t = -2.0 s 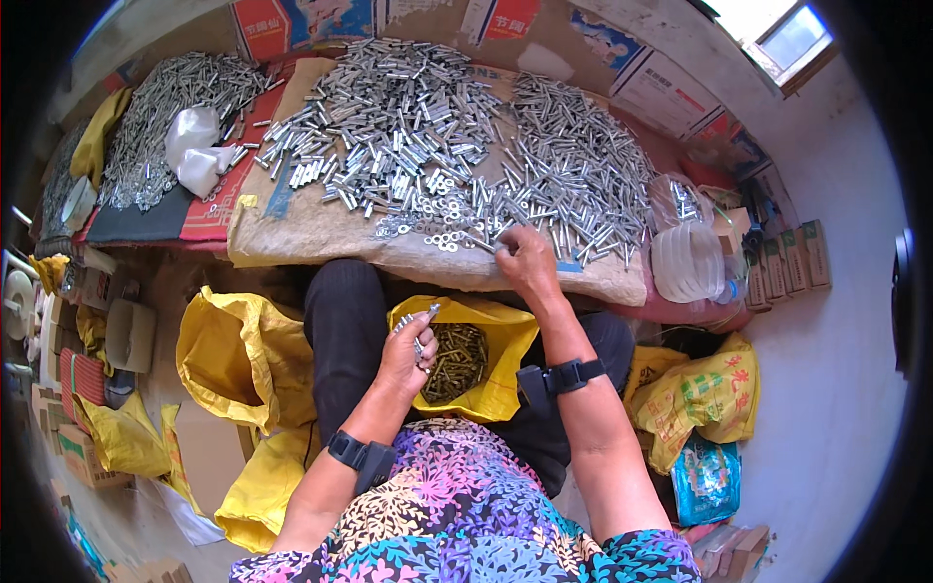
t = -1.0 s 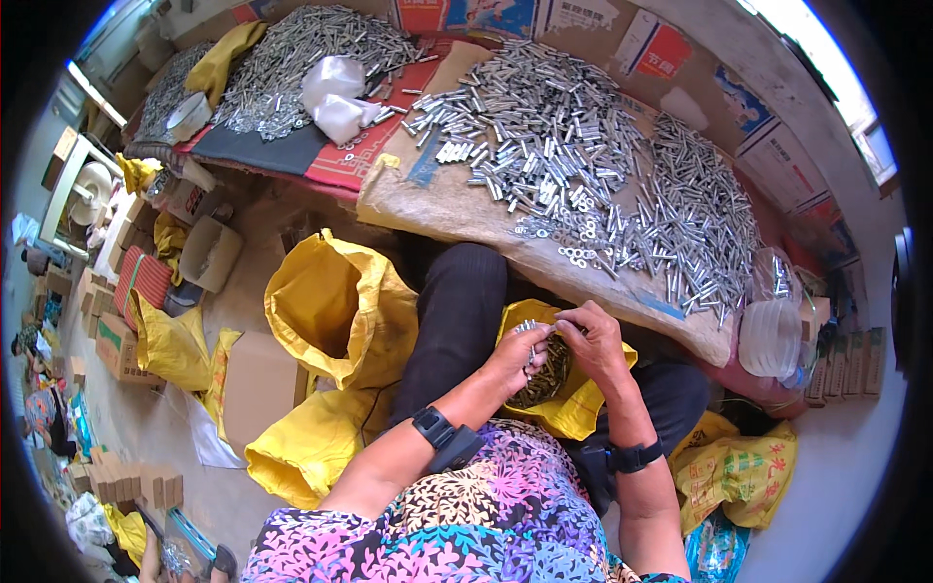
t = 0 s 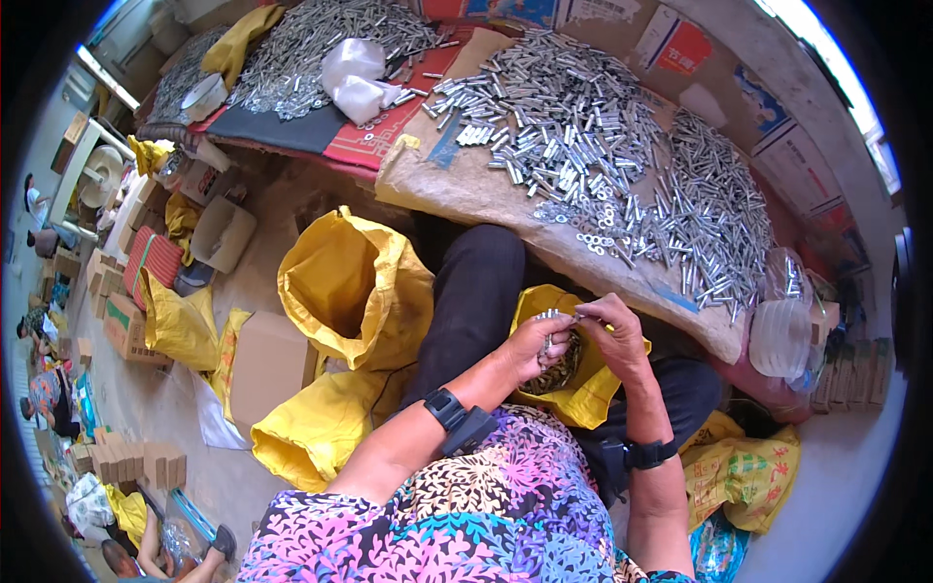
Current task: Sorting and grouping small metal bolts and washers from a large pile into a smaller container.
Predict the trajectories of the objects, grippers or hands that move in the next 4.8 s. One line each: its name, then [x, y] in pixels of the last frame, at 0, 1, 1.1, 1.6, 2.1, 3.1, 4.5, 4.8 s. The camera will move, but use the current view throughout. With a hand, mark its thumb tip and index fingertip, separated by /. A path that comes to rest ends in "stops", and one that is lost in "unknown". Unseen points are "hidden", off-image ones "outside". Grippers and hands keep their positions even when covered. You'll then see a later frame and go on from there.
bunch of silver bolts: [548, 326] [547, 334] [549, 338] [551, 330] [552, 339] [539, 310] [532, 308] [536, 303]
left hand: [567, 317]/[569, 322] [566, 326]/[564, 331] [570, 329]/[567, 334] [565, 331]/[568, 338] [568, 345]/[567, 349] [551, 302]/[553, 302] [548, 298]/[545, 305] [547, 297]/[545, 301]
right hand: [585, 319]/[582, 311] [576, 327]/[581, 323] [575, 322]/[588, 328] [576, 309]/[566, 295] [564, 327]/[562, 325] [593, 257]/[599, 256] [561, 299]/[562, 290] [575, 282]/[578, 272]

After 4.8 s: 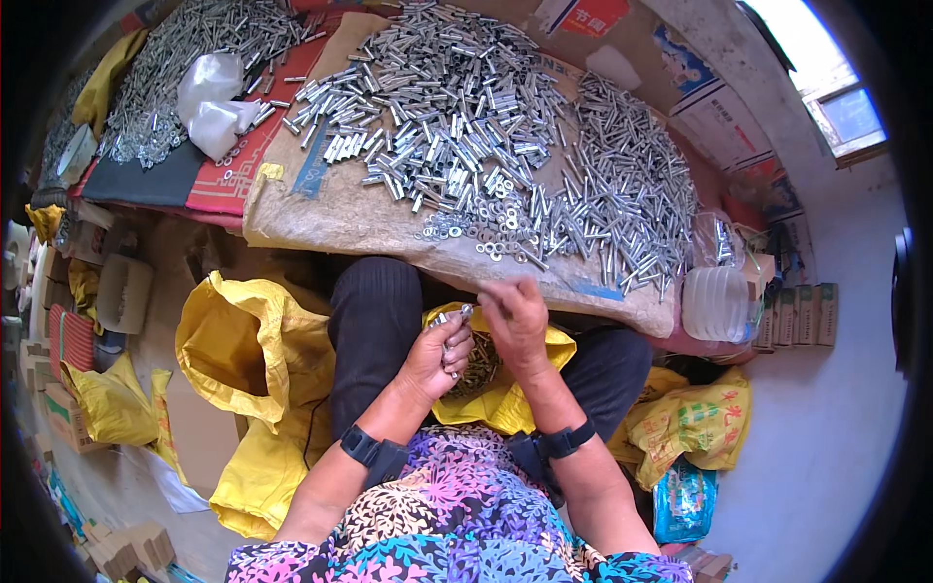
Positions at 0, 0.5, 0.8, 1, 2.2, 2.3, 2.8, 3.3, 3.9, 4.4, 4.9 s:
bunch of silver bolts: [446, 325] [447, 325] [443, 327] [445, 328] [454, 339] [455, 336] [448, 340] [452, 342] [460, 349] stops
small metal washer: hidden [484, 250] [489, 283] [471, 310] hidden hidden hidden hidden hidden hidden hidden
small metal nut: hidden hidden hidden hidden hidden [543, 244] [512, 282] [481, 335] [494, 350] hidden hidden
left hand: [458, 316]/[456, 322] [455, 316]/[461, 321] [455, 316]/[456, 320] [456, 317]/[457, 324] [467, 329]/[461, 339] [468, 328]/[461, 338] [458, 328]/[456, 333] [470, 333]/[468, 340] [480, 343]/[480, 351] stops
right hand: [486, 298]/[488, 288] [485, 254]/[490, 247] [495, 286]/[494, 276] [483, 317]/[482, 306] [537, 252]/[545, 246] [538, 252]/[546, 247] [515, 288]/[516, 276] [489, 337]/[486, 327] [500, 352]/[505, 346] [493, 341]/[496, 338] [493, 340]/[496, 337]

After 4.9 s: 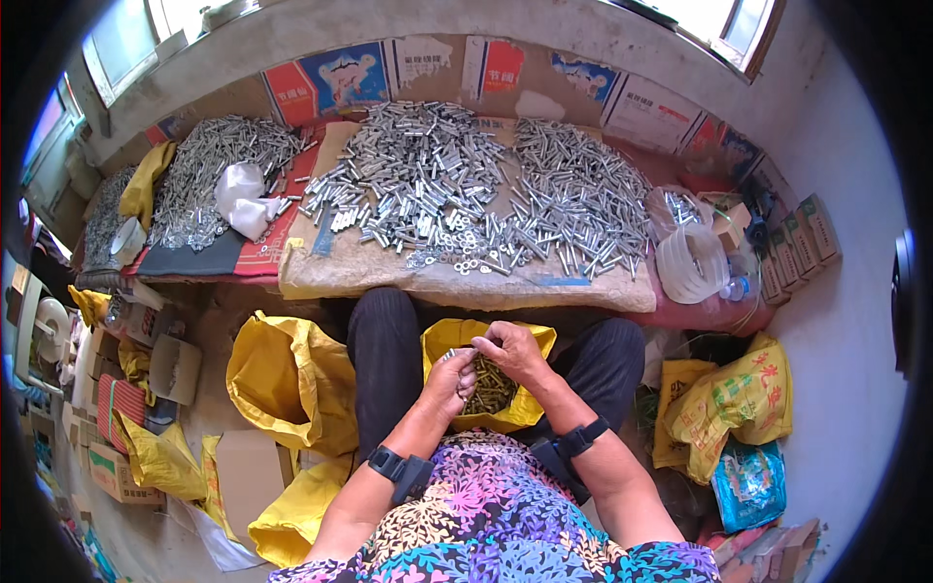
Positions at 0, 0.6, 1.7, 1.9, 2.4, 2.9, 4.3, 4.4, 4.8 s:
bunch of silver bolts: [453, 356] hidden [446, 349] [446, 347] [443, 346] [441, 341] stops
flat silver washer: hidden hidden [472, 273] [471, 269] [484, 274] [455, 324] hidden hidden hidden
left hand: [469, 349]/[468, 354] [455, 341]/[461, 339] [449, 336]/[454, 334] [448, 335]/[453, 334] [448, 335]/[452, 336] [446, 335]/[449, 337] stops
right hand: [479, 341]/[484, 341] [451, 348]/[443, 329] [476, 283]/[474, 276] [475, 274]/[477, 270] [487, 280]/[490, 277] [463, 323]/[466, 317] [427, 270]/[431, 266] [426, 269]/[429, 266] [440, 271]/[446, 269]

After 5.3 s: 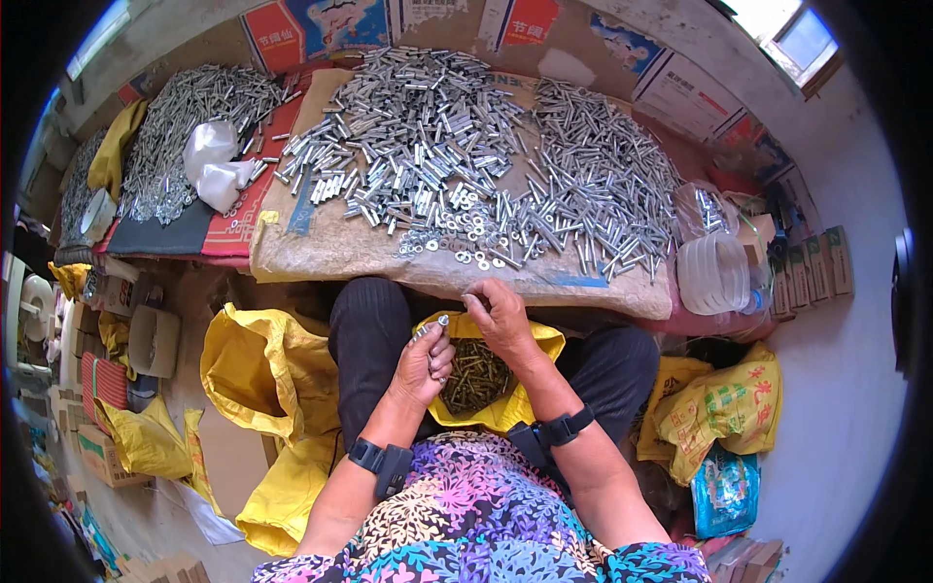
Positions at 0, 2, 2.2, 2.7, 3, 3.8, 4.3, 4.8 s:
bunch of silver bolts: [430, 331] [436, 338] [433, 337] [435, 342] [437, 342] [453, 350] [463, 355] [456, 353]
small metal nut: hidden [525, 268] [464, 306] [457, 332] [459, 334] hidden hidden hidden
left hand: [437, 326]/[440, 330] [442, 332]/[444, 333] [446, 332]/[446, 333] [452, 336]/[451, 341] [452, 334]/[453, 340] [463, 339]/[466, 344] [476, 354]/[482, 351] [472, 354]/[472, 358]
right hand: [468, 298]/[474, 295] [528, 274]/[529, 268] [474, 314]/[468, 303] [469, 334]/[465, 326] [467, 336]/[462, 327] [450, 344]/[440, 333] [507, 309]/[480, 294] [471, 347]/[468, 345]

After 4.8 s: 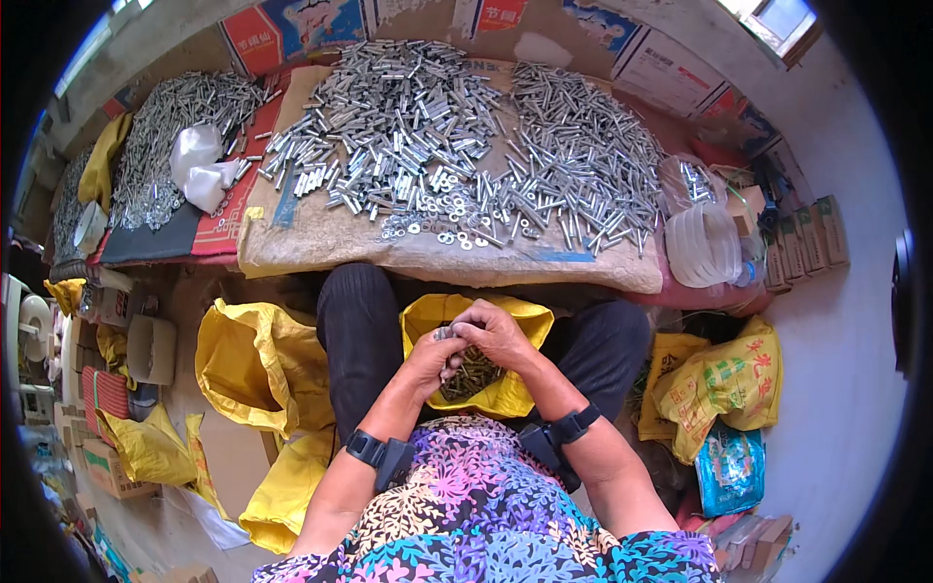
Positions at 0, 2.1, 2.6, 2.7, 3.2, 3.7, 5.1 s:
bunch of silver bolts: [445, 337] [416, 307] [415, 312] [415, 312] [417, 310] [432, 325] [437, 333]
small metal washer: hidden hidden [398, 242] [398, 242] [445, 254] [444, 306] hidden
left hand: [461, 337]/[461, 341] [420, 300]/[428, 301] [422, 303]/[431, 302] [422, 303]/[431, 302] [422, 305]/[427, 304] [436, 311]/[440, 314] [442, 317]/[446, 321]
right hand: [459, 329]/[456, 328] [431, 266]/[429, 258] [402, 244]/[411, 243] [402, 243]/[411, 243] [446, 258]/[449, 256] [452, 304]/[452, 302] [528, 239]/[527, 225]

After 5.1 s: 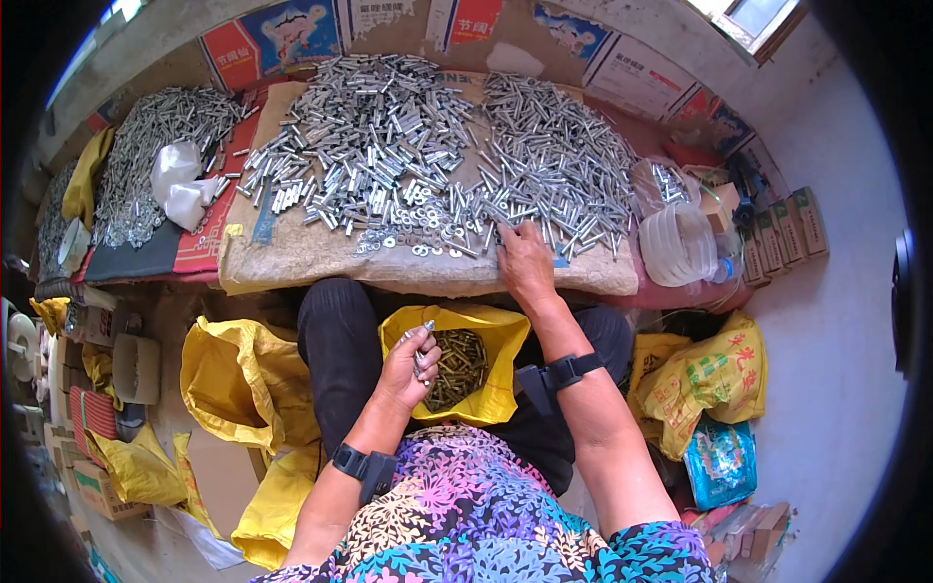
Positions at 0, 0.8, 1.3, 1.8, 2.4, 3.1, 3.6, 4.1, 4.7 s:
bunch of silver bolts: [417, 344] [419, 345] [418, 345] [419, 344] [419, 348] [418, 349] [438, 355] [434, 344] [413, 348]
small metal nut: hidden hidden [503, 260] [430, 325] [436, 332] [437, 334] hidden hidden hidden
left hand: [421, 328]/[425, 332] [426, 330]/[422, 337] [425, 331]/[423, 337] [425, 330]/[423, 336] [430, 335]/[428, 340] [430, 335]/[431, 339] [456, 343]/[455, 348] [442, 333]/[443, 337] [423, 334]/[427, 333]
right hand: [503, 248]/[502, 234] [501, 259]/[499, 245] [506, 266]/[510, 258] [441, 327]/[435, 317] [446, 335]/[441, 324] [447, 335]/[440, 327] [451, 306]/[451, 304] [479, 272]/[450, 255] [435, 333]/[434, 315]

